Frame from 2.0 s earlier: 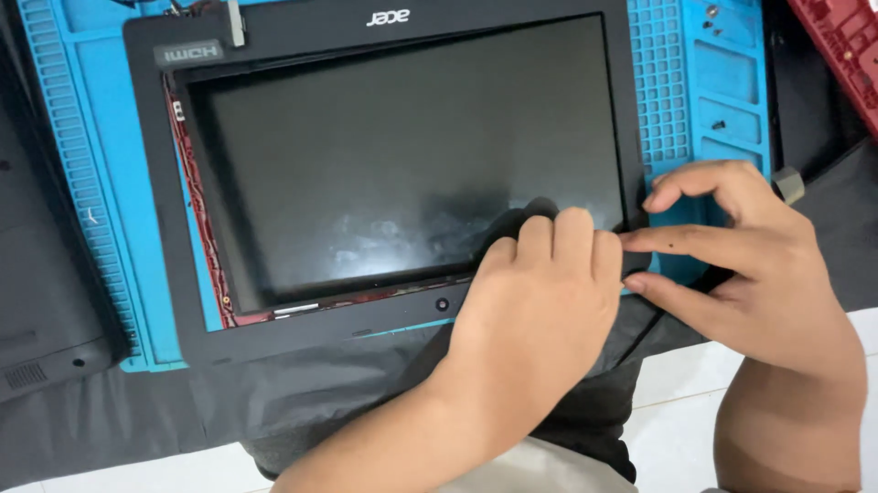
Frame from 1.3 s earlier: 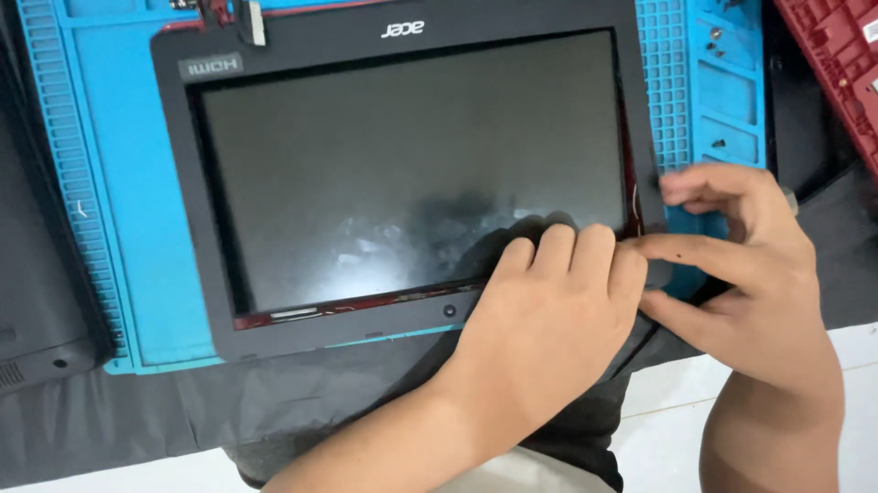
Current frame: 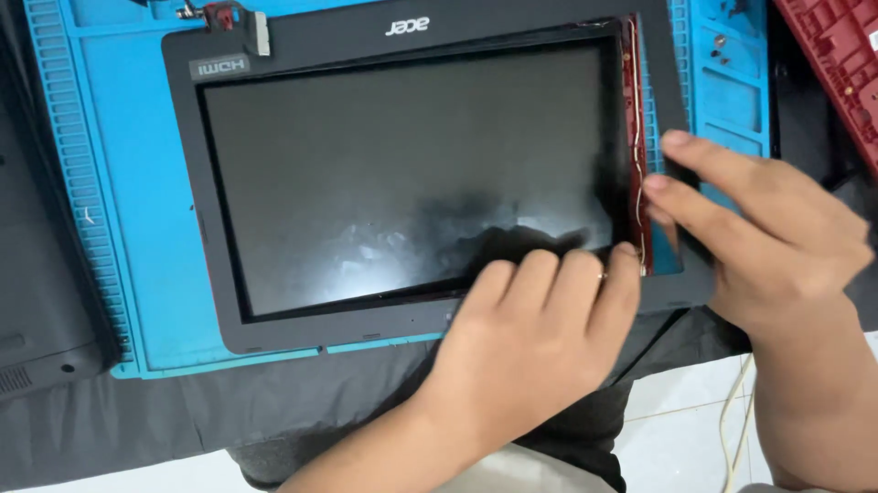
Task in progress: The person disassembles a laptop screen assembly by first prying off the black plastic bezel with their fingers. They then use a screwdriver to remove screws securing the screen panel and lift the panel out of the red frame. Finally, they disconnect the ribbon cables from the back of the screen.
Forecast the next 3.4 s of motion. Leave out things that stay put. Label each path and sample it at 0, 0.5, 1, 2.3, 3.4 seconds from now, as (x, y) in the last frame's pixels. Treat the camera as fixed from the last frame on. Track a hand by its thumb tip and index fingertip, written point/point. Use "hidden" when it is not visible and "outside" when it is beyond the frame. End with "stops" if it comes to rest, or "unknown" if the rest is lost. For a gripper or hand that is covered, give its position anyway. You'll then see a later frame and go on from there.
black plastic Acer screen bezel: (436, 167) (441, 175) (457, 232) outside outside
left hand: (595, 294)/(608, 256) (380, 304)/(385, 273) (442, 385)/(396, 308) unknown
right hand: (647, 200)/(658, 175) (672, 226)/(675, 208) (703, 215)/(725, 191) outside (857, 32)/outside

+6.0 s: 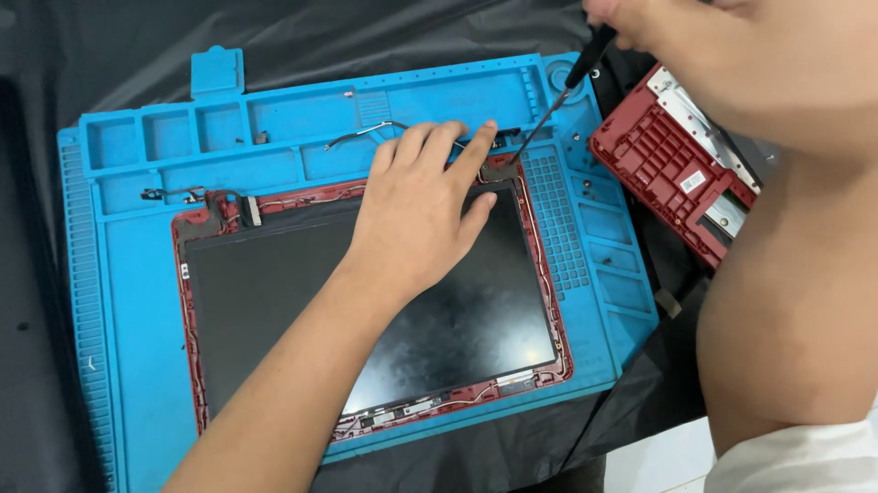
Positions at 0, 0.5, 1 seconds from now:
right hand: (644, 4)/(621, 13) (624, 20)/(602, 58) outside/(611, 25)

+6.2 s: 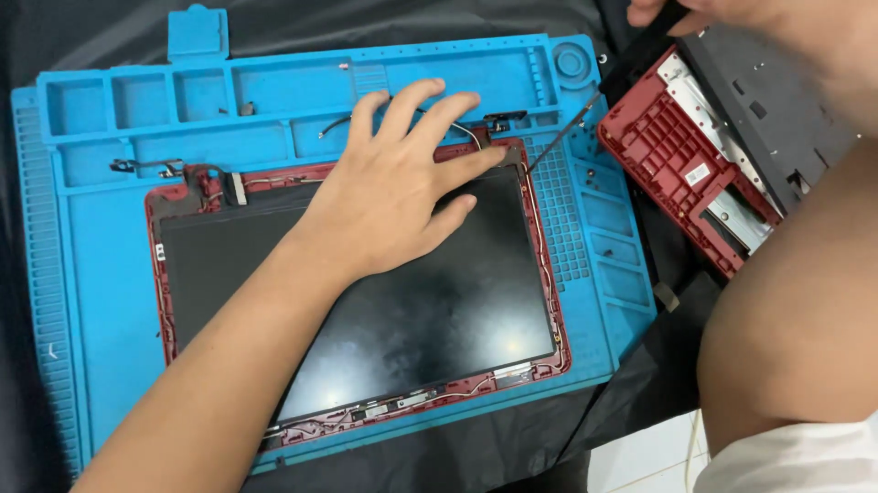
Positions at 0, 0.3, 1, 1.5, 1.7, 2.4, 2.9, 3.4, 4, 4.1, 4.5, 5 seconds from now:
black and blue screwdriver: (610, 82) (609, 89) (611, 97) (615, 97) (618, 98) (620, 102) (621, 98) (626, 95) (642, 88) (652, 104) (620, 79) (650, 96)
left hand: (468, 200)/(496, 148) (473, 204)/(491, 158) (475, 206)/(492, 160) (476, 205)/(490, 160) (475, 206)/(492, 161) (476, 202)/(491, 158) (477, 204)/(492, 160) (500, 184)/(517, 133) (590, 162)/(588, 147) (598, 162)/(590, 151) (584, 166)/(553, 159) (586, 166)/(579, 153)
right hand: (685, 0)/(649, 18) (692, 5)/(655, 12) (701, 32)/(666, 42) (695, 31)/(654, 45) (699, 30)/(658, 47) (707, 33)/(666, 52) (678, 21)/(675, 59) (683, 24)/(681, 23) (705, 39)/(680, 36) (689, 52)/(684, 67) (680, 60)/(690, 29) (689, 14)/(692, 26)

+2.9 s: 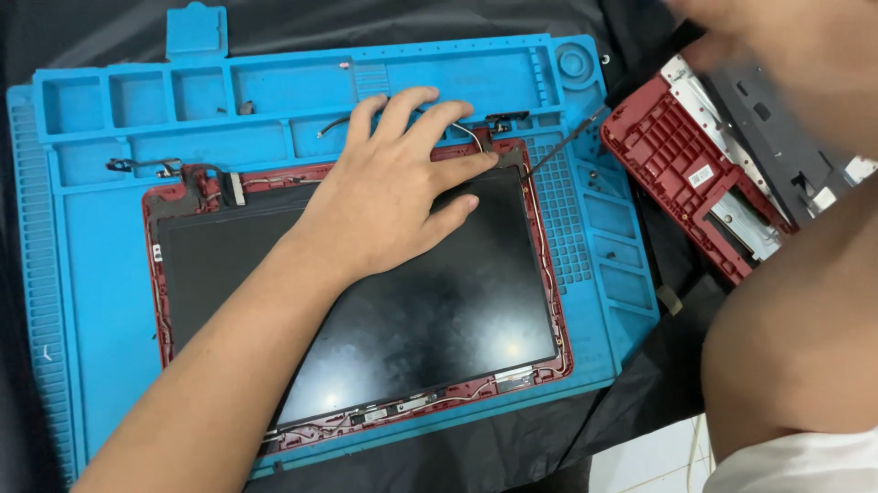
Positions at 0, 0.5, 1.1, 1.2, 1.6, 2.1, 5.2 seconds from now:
black and blue screwdriver: (615, 99) (619, 95) (634, 88) (644, 104) (612, 79) (642, 96) (619, 5)
left hand: (471, 204)/(486, 160) (494, 184)/(511, 133) (584, 162)/(582, 147) (591, 162)/(584, 151) (578, 166)/(547, 159) (580, 166)/(573, 154) (498, 127)/(494, 109)
right hand: (670, 22)/(668, 59) (674, 24)/(672, 24) (695, 39)/(671, 36) (680, 52)/(676, 67) (671, 60)/(681, 29) (680, 14)/(683, 26) (617, 34)/(592, 39)

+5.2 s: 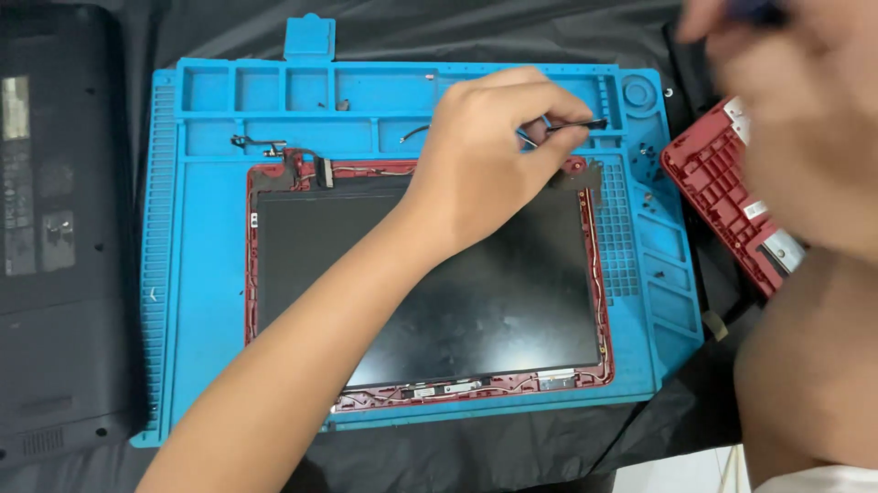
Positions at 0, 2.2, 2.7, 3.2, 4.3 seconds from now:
black and blue screwdriver: (713, 34) (664, 59) (586, 46) (449, 22) (217, 8)
metal screen hinge bracket: (583, 153) (654, 156) (654, 156) hidden hidden
left hand: (581, 136)/(580, 119) (566, 255)/(560, 218) (552, 267)/(549, 208) (422, 291)/(424, 190) (404, 293)/(392, 204)
right hand: (709, 60)/(682, 63) (794, 18)/(747, 63) unknown

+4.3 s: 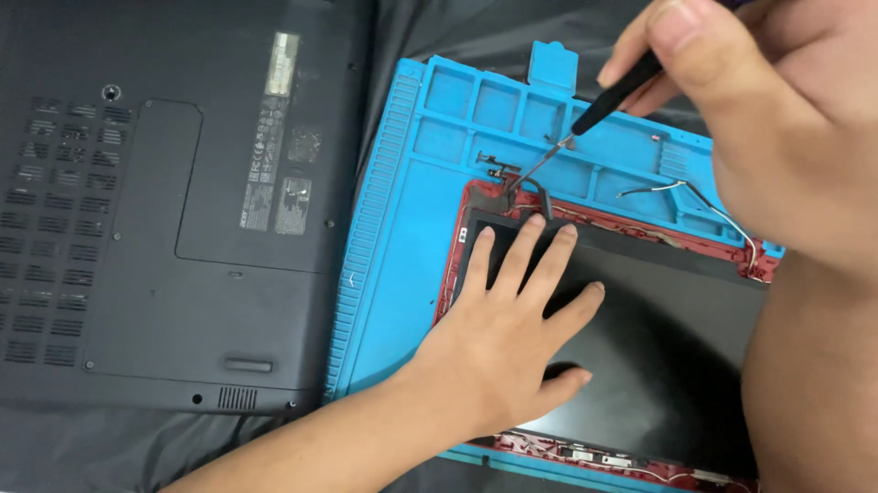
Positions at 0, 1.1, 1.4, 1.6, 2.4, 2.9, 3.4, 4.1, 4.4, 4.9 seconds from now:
black and blue screwdriver: (604, 105) (612, 114) (615, 114) (610, 115) (587, 134) (570, 140) (564, 145) (553, 122) (545, 154) (543, 140)
right hand: (702, 37)/(646, 62) (738, 45)/(683, 72) (738, 34)/(688, 69) (735, 51)/(680, 69) (686, 32)/(636, 85) (654, 68)/(614, 114) (645, 83)/(626, 105) (585, 115)/outside (561, 121)/(591, 52) (573, 106)/outside

